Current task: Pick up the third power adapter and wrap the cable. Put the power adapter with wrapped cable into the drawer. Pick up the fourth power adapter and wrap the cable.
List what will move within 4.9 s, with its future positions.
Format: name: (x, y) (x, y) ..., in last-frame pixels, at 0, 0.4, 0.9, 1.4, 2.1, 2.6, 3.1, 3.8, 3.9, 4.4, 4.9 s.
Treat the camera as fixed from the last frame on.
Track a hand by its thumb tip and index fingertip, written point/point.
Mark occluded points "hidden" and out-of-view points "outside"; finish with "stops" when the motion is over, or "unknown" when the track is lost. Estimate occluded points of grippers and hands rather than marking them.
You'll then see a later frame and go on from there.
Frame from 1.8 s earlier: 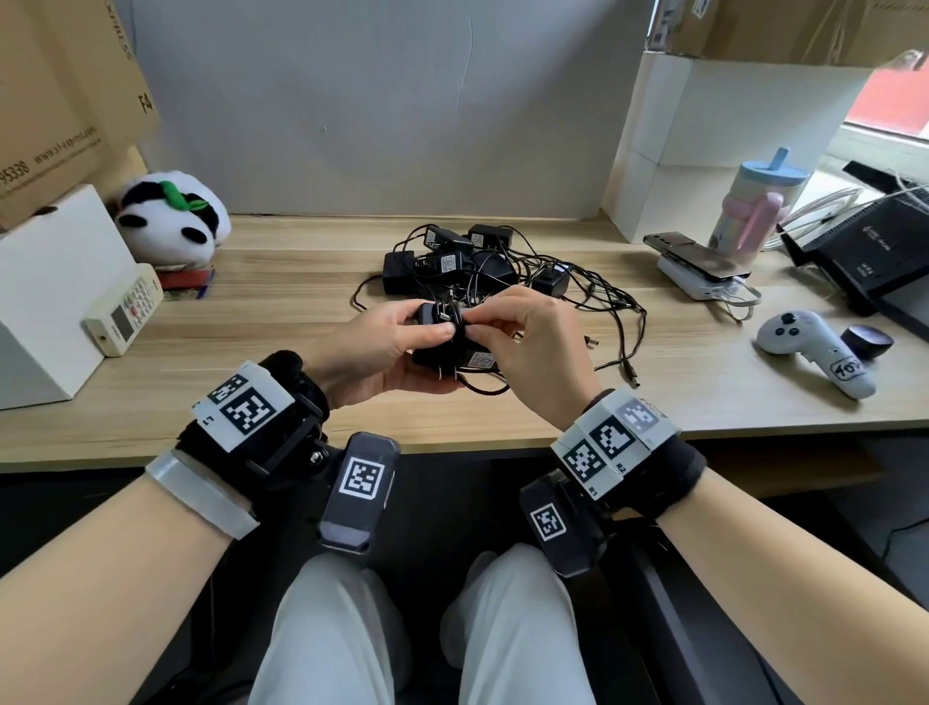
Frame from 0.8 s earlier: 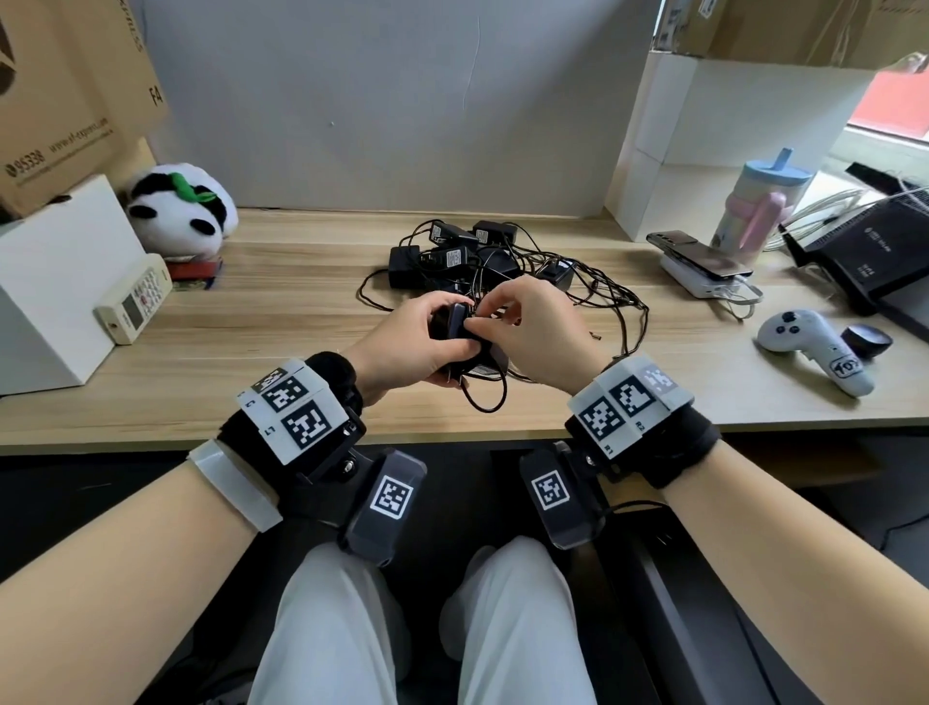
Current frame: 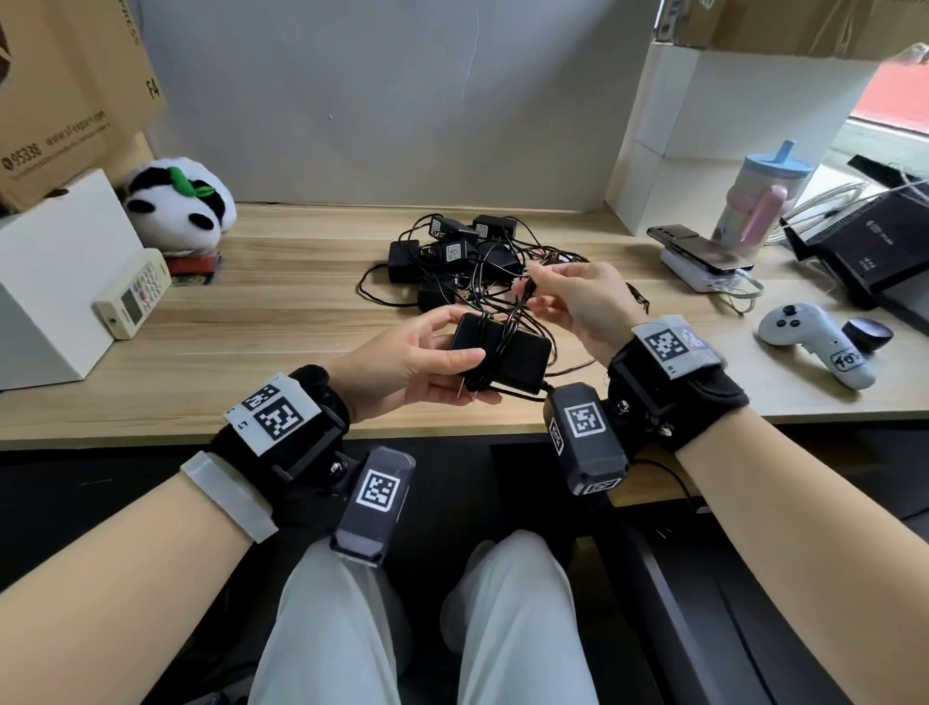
black power adapter with cable: (502, 353) (580, 345) (756, 481) (781, 580) (760, 511) (760, 514) hidden hidden hidden hidden hidden
black power adapter with cable: (450, 230) (450, 230) (450, 230) (450, 230) (450, 230) (450, 230) (450, 230) (450, 230) (450, 230) (450, 230) (449, 250)
left hand: (486, 354)/(497, 324) (568, 347)/(568, 336) (752, 468)/(749, 469) (682, 556)/(679, 569) (643, 526)/(620, 523) (665, 545)/(660, 558) (654, 390)/(661, 407) (427, 284)/(436, 277) (425, 280)/(435, 271) (406, 226)/(438, 255) (478, 296)/(492, 301)
right hand: (529, 266)/(529, 279) (604, 330)/(580, 338) (776, 469)/(742, 461) (799, 578)/(796, 591) (775, 512)/(774, 519) (786, 542)/(761, 534) (685, 376)/(664, 380) (514, 269)/(502, 258) (491, 262)/(485, 254) (450, 266)/(472, 320) (480, 237)/(460, 277)

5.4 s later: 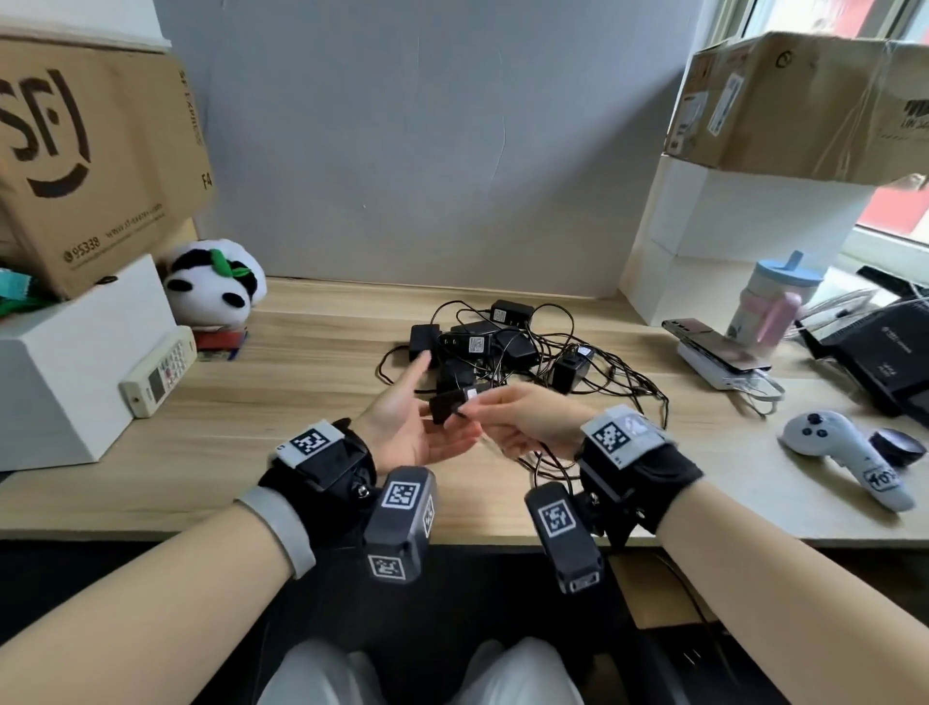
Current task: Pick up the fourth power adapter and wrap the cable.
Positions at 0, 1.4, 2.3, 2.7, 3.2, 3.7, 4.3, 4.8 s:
black power adapter with cable: (451, 403) (471, 383) (493, 410) (473, 355) (461, 333) (472, 363) (482, 367) (466, 356)
left hand: (441, 358)/(474, 409) (460, 378)/(456, 384) (486, 389)/(485, 377) (455, 343)/(448, 344) (435, 322)/(454, 331) (466, 350)/(447, 338) (463, 348)/(482, 360) (446, 345)/(442, 348)
right hand: (464, 408)/(448, 428) (497, 428)/(500, 463) (516, 358)/(531, 387) (507, 374)/(508, 402) (511, 397)/(518, 434) (514, 357)/(521, 387) (530, 384)/(540, 413) (500, 398)/(515, 435)

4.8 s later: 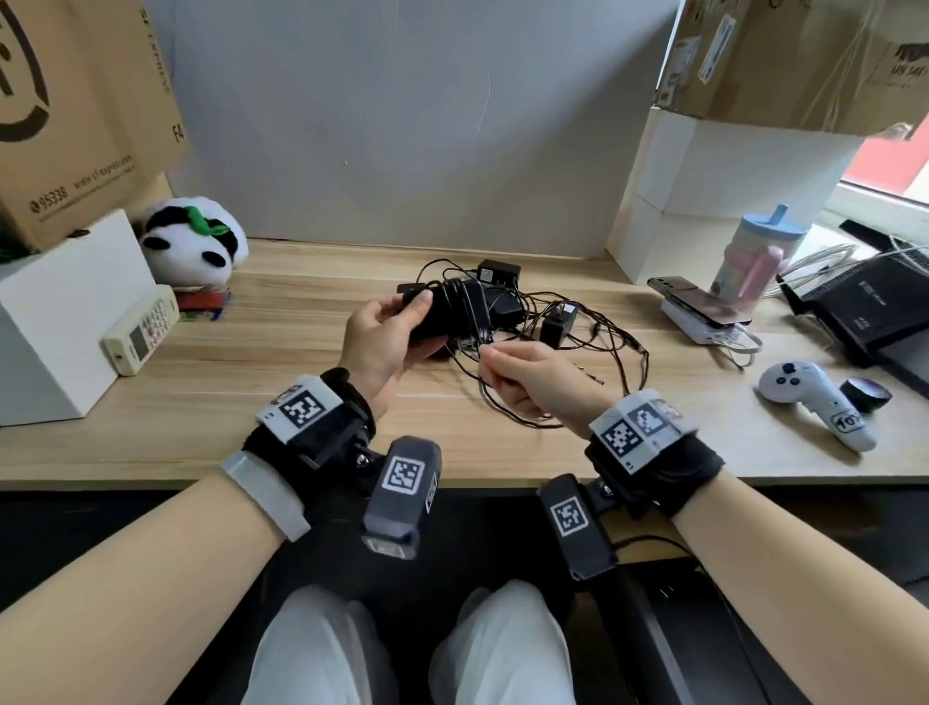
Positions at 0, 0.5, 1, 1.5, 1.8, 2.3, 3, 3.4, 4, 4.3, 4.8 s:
black power adapter with cable: (451, 311) (479, 350) (451, 329) (451, 341) (474, 385) (470, 377) (468, 372) (466, 376) (460, 376) (462, 389) (468, 384)
left hand: (428, 295)/(424, 299) (457, 319)/(473, 324) (436, 312)/(429, 319) (439, 335)/(455, 338) (483, 400)/(492, 375) (466, 346)/(474, 357) (461, 350)/(477, 359) (462, 363)/(471, 365) (454, 366)/(468, 363) (463, 377)/(476, 376) (462, 371)/(484, 366)
right hand: (482, 345)/(497, 380) (497, 337)/(511, 365) (474, 347)/(478, 378) (488, 352)/(493, 387) (498, 347)/(493, 371) (536, 294)/(542, 300) (507, 350)/(503, 353) (491, 367)/(495, 369) (486, 373)/(486, 375) (476, 377)/(478, 376) (478, 373)/(483, 371)

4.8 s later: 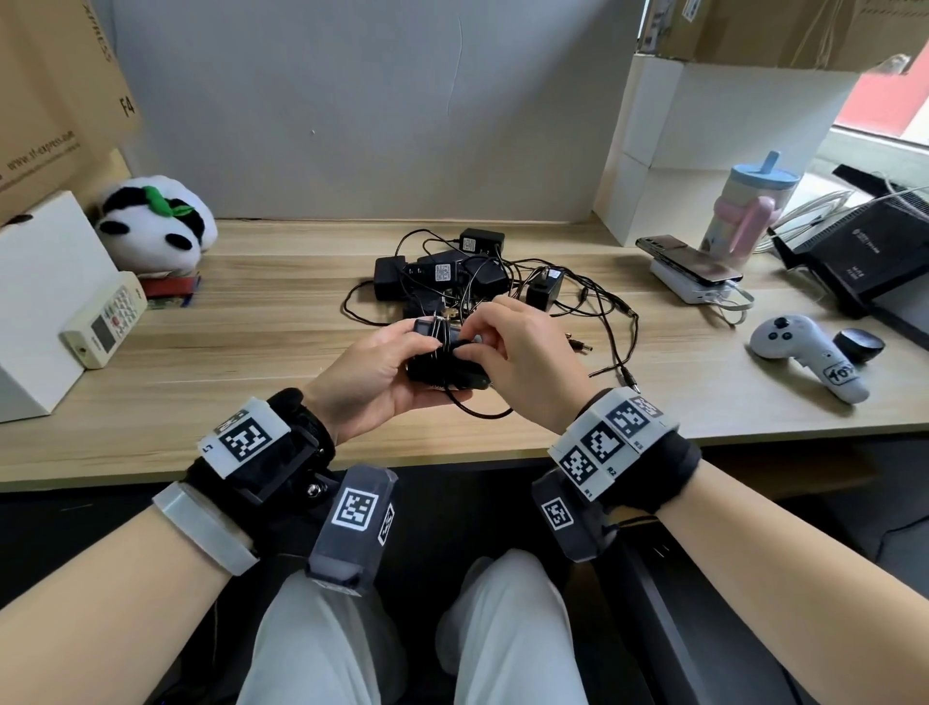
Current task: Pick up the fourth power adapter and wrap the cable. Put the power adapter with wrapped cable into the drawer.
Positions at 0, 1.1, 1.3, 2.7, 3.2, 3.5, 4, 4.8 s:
black power adapter with cable: (447, 356) (452, 361) (453, 363) (471, 381) (509, 359) (612, 396) (790, 546) (680, 575)
left hand: (440, 343)/(464, 337) (454, 349)/(465, 343) (454, 354)/(468, 349) (460, 379)/(470, 351) (494, 355)/(501, 337) (597, 384)/(590, 372) (771, 523)/(790, 531) (654, 589)/(643, 597)
right hand: (457, 344)/(463, 341) (473, 351)/(460, 333) (467, 351)/(491, 331) (529, 277)/(527, 289) (534, 338)/(529, 348) (640, 360)/(616, 388) (790, 531)/(767, 536) (685, 576)/(684, 609)

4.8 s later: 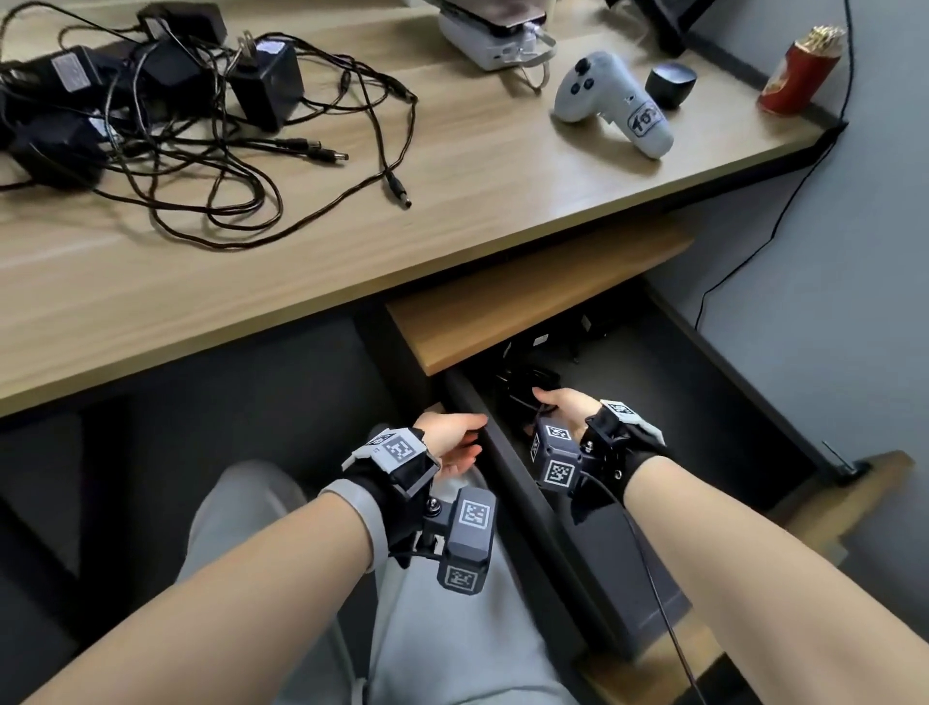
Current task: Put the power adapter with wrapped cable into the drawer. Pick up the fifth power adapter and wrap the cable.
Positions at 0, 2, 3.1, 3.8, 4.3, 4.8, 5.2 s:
black power adapter with cable: (266, 83) (264, 81) outside outside outside outside outside
left hand: (490, 419)/(480, 430) outside outside unknown
right hand: (528, 392)/(532, 421) (204, 56)/(212, 49) outside (80, 94)/(147, 145) outside unknown

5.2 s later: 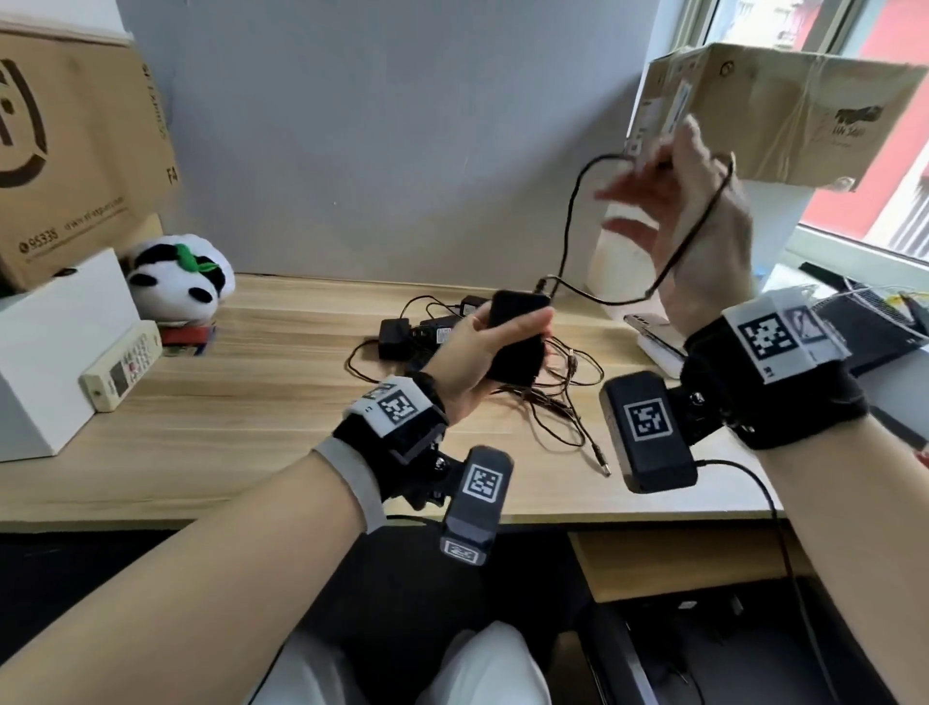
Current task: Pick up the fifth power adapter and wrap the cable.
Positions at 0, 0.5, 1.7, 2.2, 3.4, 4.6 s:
black power adapter with cable: (517, 337) (424, 229) (409, 367) (426, 361) (465, 386) (471, 403)
left hand: (547, 322)/(542, 314) (454, 202)/(451, 205) (419, 366)/(424, 369) (425, 368)/(429, 360) (439, 397)/(447, 373) (459, 396)/(451, 368)
right hand: (673, 131)/(638, 172) (504, 303)/(503, 327) (455, 382)/(447, 368) (441, 415)/(428, 428) (486, 393)/(479, 402) (479, 347)/(488, 384)

